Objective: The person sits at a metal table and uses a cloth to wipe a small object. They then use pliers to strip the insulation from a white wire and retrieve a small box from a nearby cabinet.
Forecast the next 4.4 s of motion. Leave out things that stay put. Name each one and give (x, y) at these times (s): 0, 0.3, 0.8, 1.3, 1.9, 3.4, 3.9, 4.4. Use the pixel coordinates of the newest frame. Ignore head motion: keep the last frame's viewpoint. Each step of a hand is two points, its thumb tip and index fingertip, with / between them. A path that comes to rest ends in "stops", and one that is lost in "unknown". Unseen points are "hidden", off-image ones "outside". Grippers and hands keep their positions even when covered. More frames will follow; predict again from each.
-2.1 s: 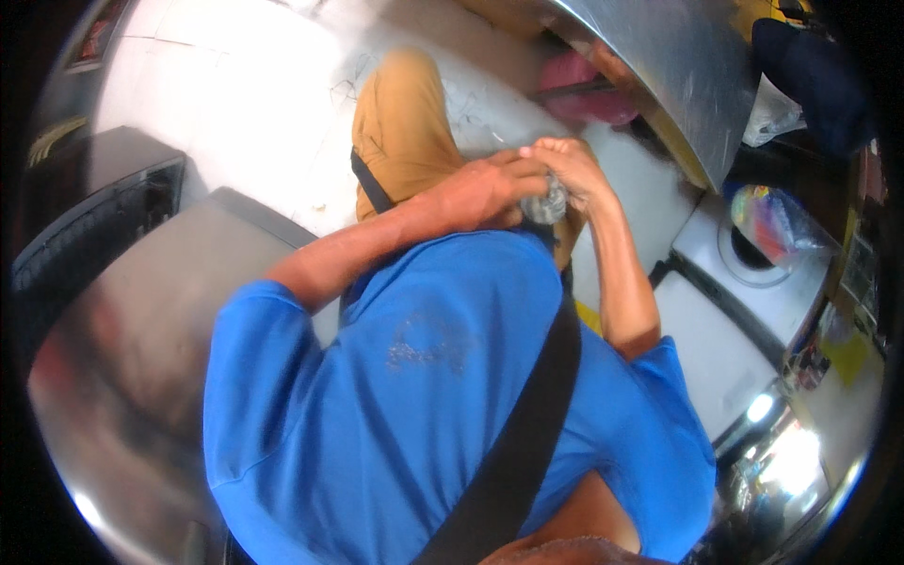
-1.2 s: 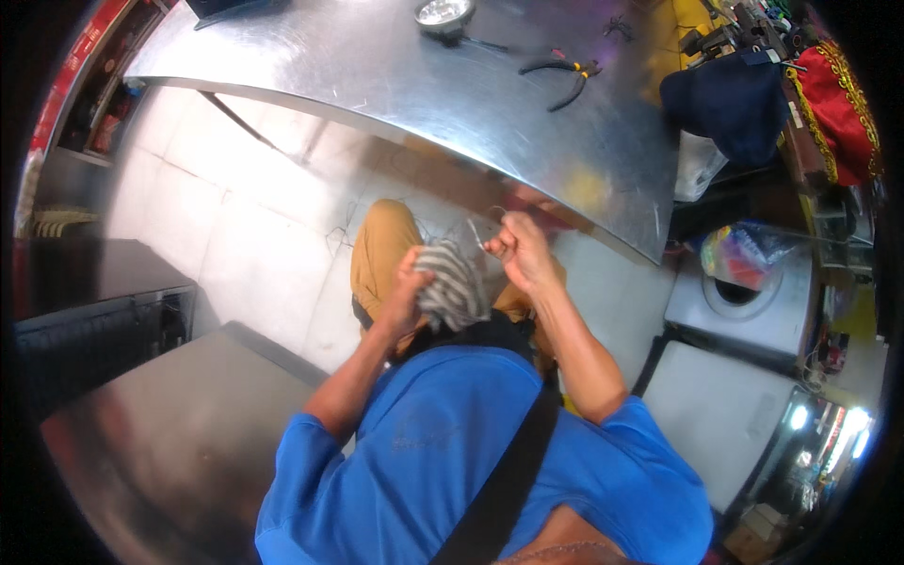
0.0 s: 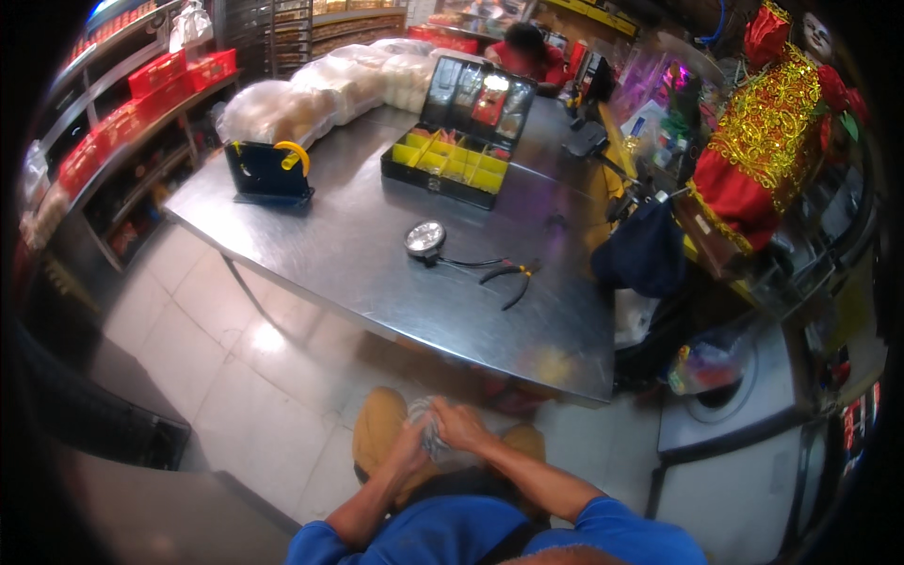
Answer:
gray striped cloth: (427, 425) (427, 415) (429, 413) (425, 404) (399, 399) (443, 416) (437, 414) (447, 416)
thin white wire: hidden hidden hidden hidden (455, 432) (526, 447) (500, 473) hidden
left hand: (428, 412)/(434, 408) (424, 399)/(432, 397) (429, 410)/(438, 405) (422, 391)/(430, 391) (385, 373)/(393, 378) (431, 395)/(437, 396) (428, 394)/(431, 396) (436, 396)/(441, 398)
right hand: (436, 414)/(437, 407) (442, 411)/(442, 410) (442, 418)/(440, 414) (436, 415)/(436, 412) (498, 432)/(502, 434) (592, 432)/(588, 438) (587, 455)/(602, 445) (486, 425)/(482, 435)

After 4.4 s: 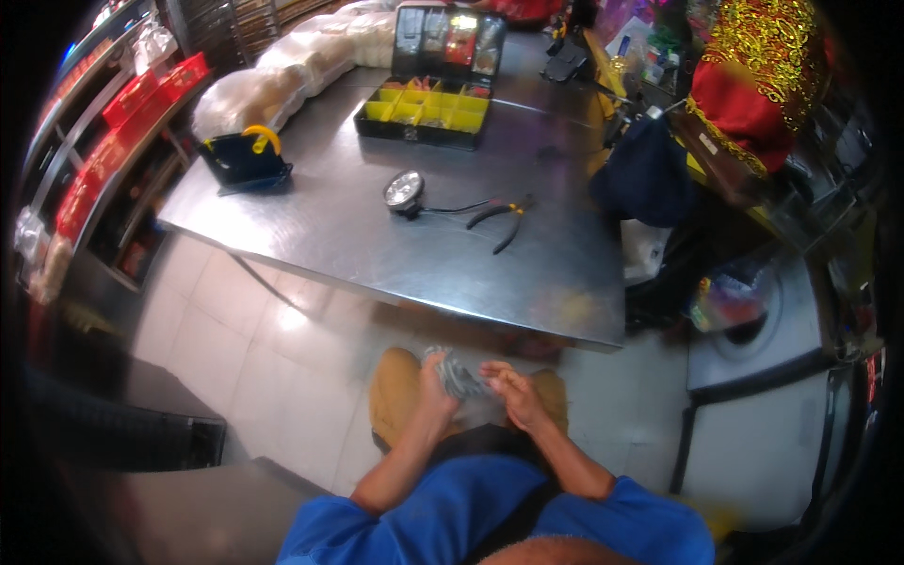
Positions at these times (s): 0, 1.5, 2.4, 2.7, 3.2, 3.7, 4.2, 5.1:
gray striped cloth: (455, 373) (447, 374) (354, 352) (407, 368) (430, 374) (315, 353) (433, 379) (348, 360)
thin white wire: hidden hidden (503, 394) (494, 411) (452, 422) (466, 390) (461, 394) (487, 397)
left hand: (441, 353)/(447, 354) (436, 349)/(445, 351) (336, 330)/(343, 331) (390, 343)/(395, 345) (403, 349)/(411, 350) (297, 338)/(304, 336) (420, 358)/(426, 358) (328, 343)/(336, 341)
right hand: (493, 379)/(491, 390) (468, 391)/(477, 397) (663, 410)/(667, 416) (604, 408)/(619, 387) (481, 394)/(477, 391) (668, 397)/(667, 394) (458, 396)/(457, 382) (638, 403)/(639, 398)

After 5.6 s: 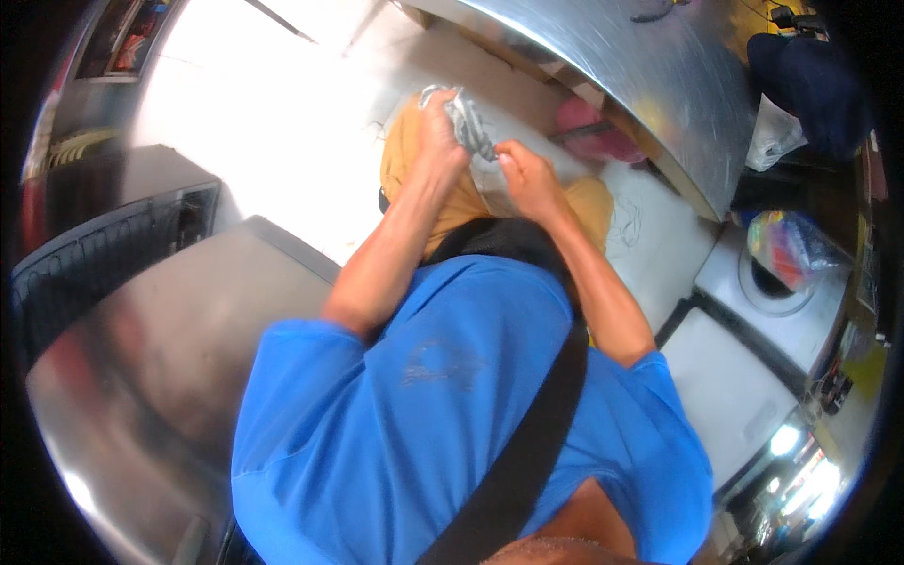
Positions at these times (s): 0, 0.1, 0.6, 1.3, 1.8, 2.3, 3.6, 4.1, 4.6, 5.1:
gray striped cloth: (468, 123) (468, 121) (338, 81) (478, 111) (438, 97) (399, 77) (437, 89) (442, 101) (468, 106) (425, 102)
thin white wire: (497, 160) (495, 162) (494, 145) hidden hidden (559, 161) (508, 155) (545, 189) (487, 148) (529, 174)
left hand: (452, 90)/(459, 93) (445, 85)/(454, 89) (319, 68)/(329, 64) (459, 78)/(465, 82) (411, 67)/(418, 74) (374, 54)/(382, 56) (412, 58)/(420, 62) (423, 70)/(427, 74) (459, 77)/(469, 78) (398, 71)/(406, 75)
right hand: (498, 159)/(498, 148) (507, 163)/(505, 155) (701, 289)/(702, 282) (504, 140)/(508, 126) (527, 172)/(522, 167) (648, 266)/(654, 257) (537, 186)/(534, 179) (600, 246)/(604, 232) (497, 152)/(493, 144) (590, 233)/(589, 228)

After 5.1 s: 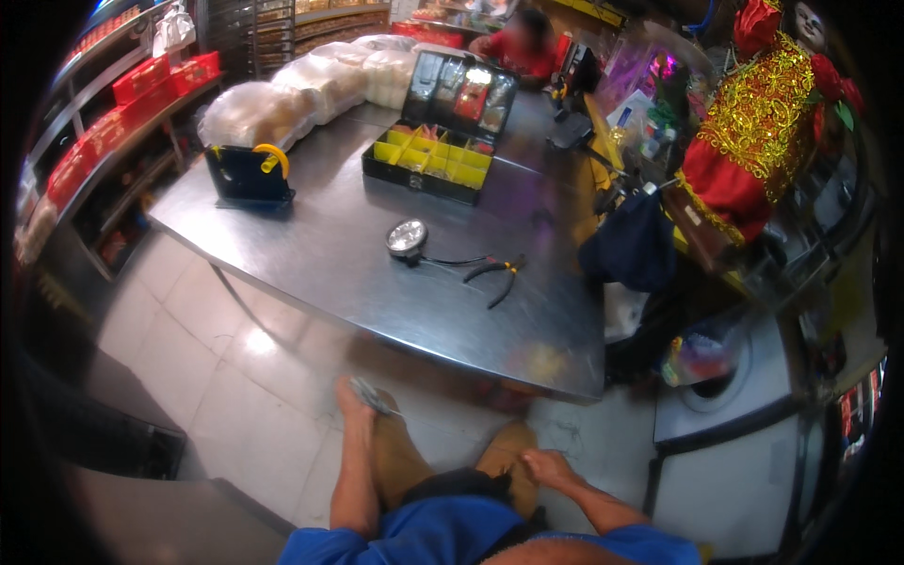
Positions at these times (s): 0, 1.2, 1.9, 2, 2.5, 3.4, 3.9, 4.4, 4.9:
gray striped cloth: (369, 395) (384, 388) (406, 402) (432, 410) (418, 405) (361, 391) (439, 429) (434, 440) (426, 425)
thin white wire: (459, 435) (444, 425) (472, 444) (469, 441) (440, 428) (484, 431) hidden hidden hidden
left hand: (345, 372)/(351, 375) (368, 364)/(374, 364) (397, 380)/(401, 382) (422, 385)/(427, 386) (407, 382)/(412, 383) (348, 365)/(355, 369) (432, 412)/(450, 414) (433, 418)/(444, 420) (422, 407)/(428, 408)
right hand: (524, 460)/(523, 457) (477, 438)/(474, 436) (528, 458)/(533, 441) (489, 445)/(492, 423) (447, 432)/(443, 428) (578, 462)/(577, 463) (453, 419)/(450, 417) (442, 422)/(441, 426) (437, 423)/(439, 427)

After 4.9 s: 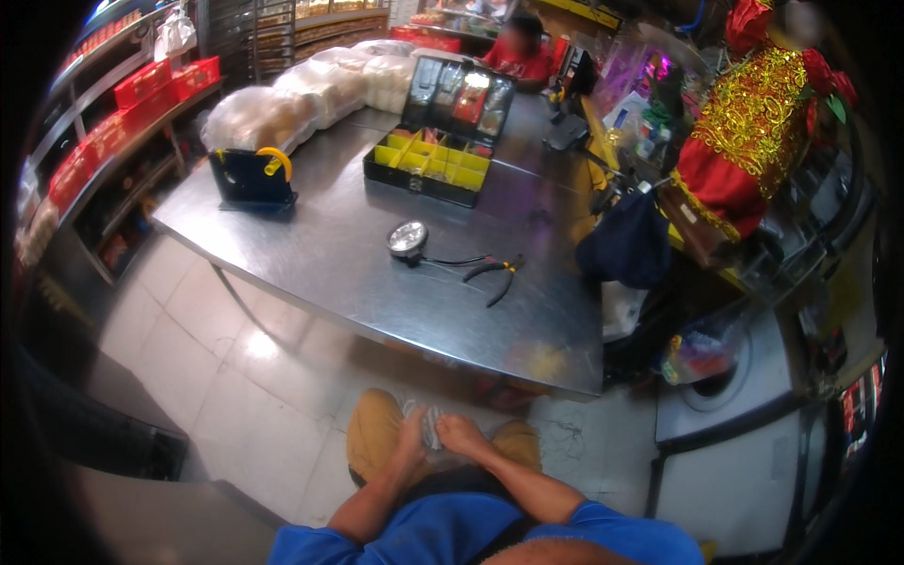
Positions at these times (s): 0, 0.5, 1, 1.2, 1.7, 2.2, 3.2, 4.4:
gray striped cloth: (427, 425) (416, 412) (367, 392) (302, 371) (445, 431) (445, 438) (441, 429) (435, 433)
thin white wire: hidden (446, 437) (458, 431) hidden hidden hidden hidden (466, 443)
left hand: (422, 407)/(428, 408) (402, 393)/(412, 393) (339, 376)/(347, 373) (288, 360)/(303, 359) (434, 409)/(452, 412) (437, 413)/(456, 418) (436, 413)/(449, 415) (424, 405)/(435, 419)
right hand: (437, 422)/(440, 426) (456, 438)/(460, 439) (534, 456)/(538, 457) (588, 461)/(587, 465) (454, 411)/(453, 413) (453, 421)/(453, 431) (449, 420)/(449, 426) (485, 443)/(489, 444)

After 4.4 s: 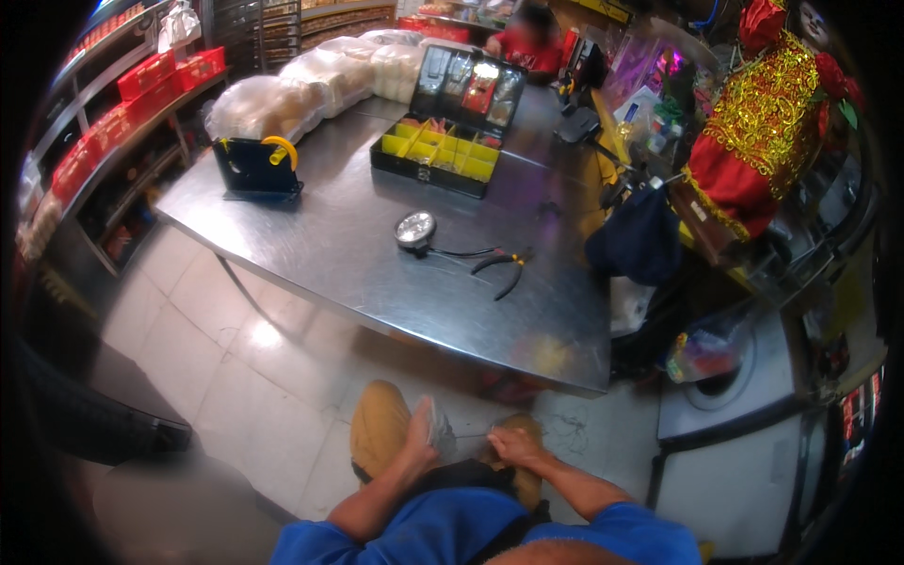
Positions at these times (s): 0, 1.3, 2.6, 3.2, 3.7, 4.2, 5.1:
gray striped cloth: (439, 427) (384, 420) (334, 213) (393, 186) stops
left hand: (429, 397)/(439, 412) (378, 393)/(387, 402) (364, 223)/(350, 201) (408, 197)/(413, 172) (680, 393)/(724, 333) (672, 409)/(720, 342) (664, 412)/(709, 345)
right hand: (489, 437)/(493, 438) (569, 452)/(572, 457) (424, 365)/(437, 361) (392, 339)/(405, 338) (404, 357)/(397, 340) (405, 350)/(399, 338) (407, 338)/(403, 333)

